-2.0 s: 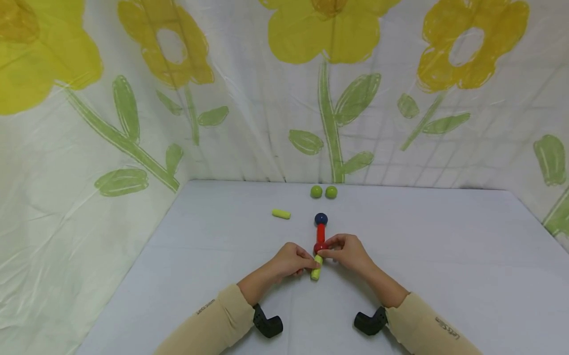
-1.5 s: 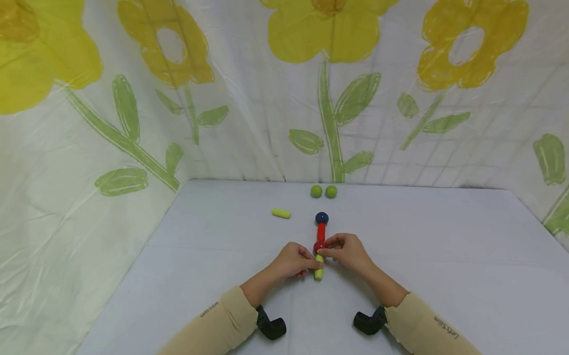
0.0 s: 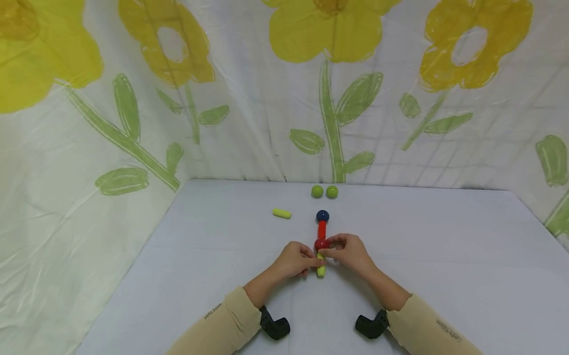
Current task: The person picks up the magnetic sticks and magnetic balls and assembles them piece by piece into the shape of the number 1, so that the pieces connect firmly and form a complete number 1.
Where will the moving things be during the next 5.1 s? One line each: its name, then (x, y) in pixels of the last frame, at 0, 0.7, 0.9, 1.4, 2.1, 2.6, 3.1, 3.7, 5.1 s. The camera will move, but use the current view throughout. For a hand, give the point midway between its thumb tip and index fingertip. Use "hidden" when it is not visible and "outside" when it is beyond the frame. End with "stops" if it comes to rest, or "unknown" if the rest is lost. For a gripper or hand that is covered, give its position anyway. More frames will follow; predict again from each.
left hand: (317, 264) (317, 261) (317, 260) (305, 228) (300, 209) (299, 191) (306, 186) (313, 190) (310, 192)
right hand: (320, 248) (322, 260) (322, 260) (323, 258) (325, 259) (324, 262) (325, 264) (327, 263) (330, 260)

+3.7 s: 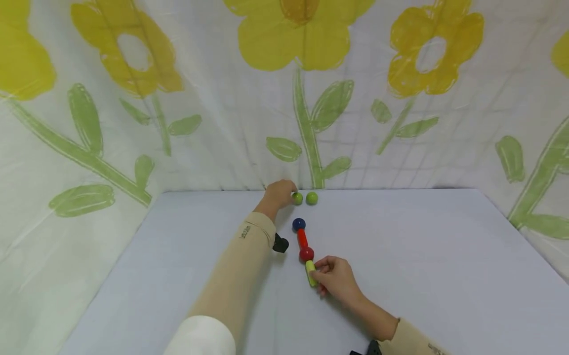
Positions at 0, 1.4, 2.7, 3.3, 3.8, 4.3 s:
green magnetic ball: (297, 198) (291, 199) (285, 232) (289, 256) (291, 269) (297, 283)
left hand: (292, 197) (289, 199) (284, 231) (288, 254) (291, 268) (297, 283)

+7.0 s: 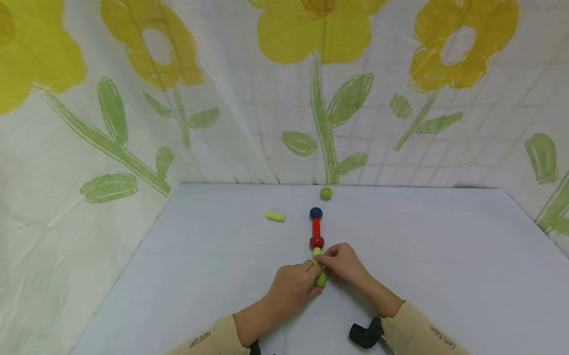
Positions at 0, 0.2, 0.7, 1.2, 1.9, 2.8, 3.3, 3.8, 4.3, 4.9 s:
left hand: (317, 283) (317, 283) (318, 282) (318, 281) (285, 245) (270, 213) (272, 216) (272, 216) (273, 218) (278, 223)
right hand: (316, 262) (316, 262) (316, 262) (317, 268) (315, 278) stops

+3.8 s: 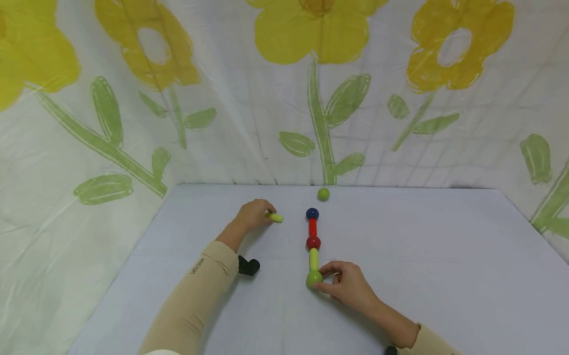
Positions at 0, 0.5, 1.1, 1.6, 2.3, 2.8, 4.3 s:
yellow-green magnetic stick: (275, 217) (275, 217) (278, 220) (283, 241) (285, 263) (291, 276) (304, 298)
left hand: (270, 217) (271, 219) (275, 224) (280, 241) (282, 263) (288, 277) (301, 297)

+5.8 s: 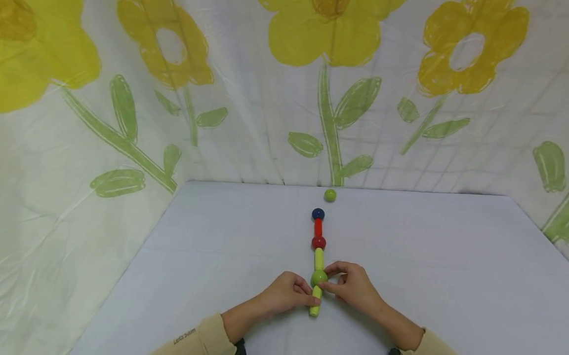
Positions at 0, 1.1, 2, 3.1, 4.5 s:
red magnetic stick with blue and red balls: (318, 228) (318, 228) (313, 227) (315, 226) (317, 242)
left hand: (313, 301) (300, 258) (297, 210) (326, 192) (328, 195)
right hand: (317, 280) (317, 280) (312, 295) (310, 299) (311, 300)

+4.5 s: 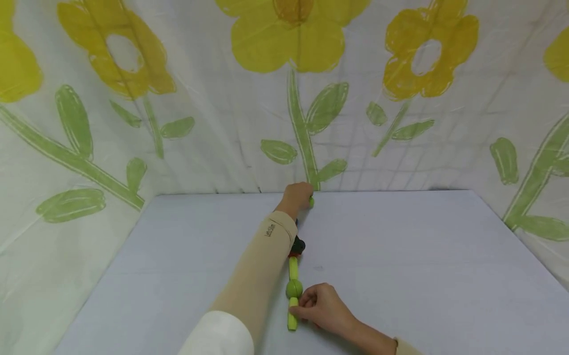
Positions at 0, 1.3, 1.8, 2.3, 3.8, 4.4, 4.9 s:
red magnetic stick with blue and red balls: (294, 251) (291, 236) (291, 236) (290, 234) (288, 229) (288, 224) (287, 219)
yellow-green magnetic stick: (293, 268) (293, 269) (293, 268) (293, 267) (291, 260) (291, 254) (289, 247)
green magnetic ball: (294, 289) (293, 288) (294, 289) (294, 287) (294, 279) (293, 272) (291, 266)
yellow-green magnetic stick: (293, 314) (293, 313) (292, 313) (293, 311) (293, 302) (292, 293) (290, 287)
green magnetic ball: (310, 202) (301, 203) (295, 203) (289, 206) (267, 261) (268, 273) (270, 283)
left hand: (305, 201) (298, 202) (293, 203) (287, 206) (267, 261) (268, 274) (270, 285)
right hand: (291, 313) (290, 312) (290, 312) (289, 309) (290, 300) (289, 292) (287, 286)

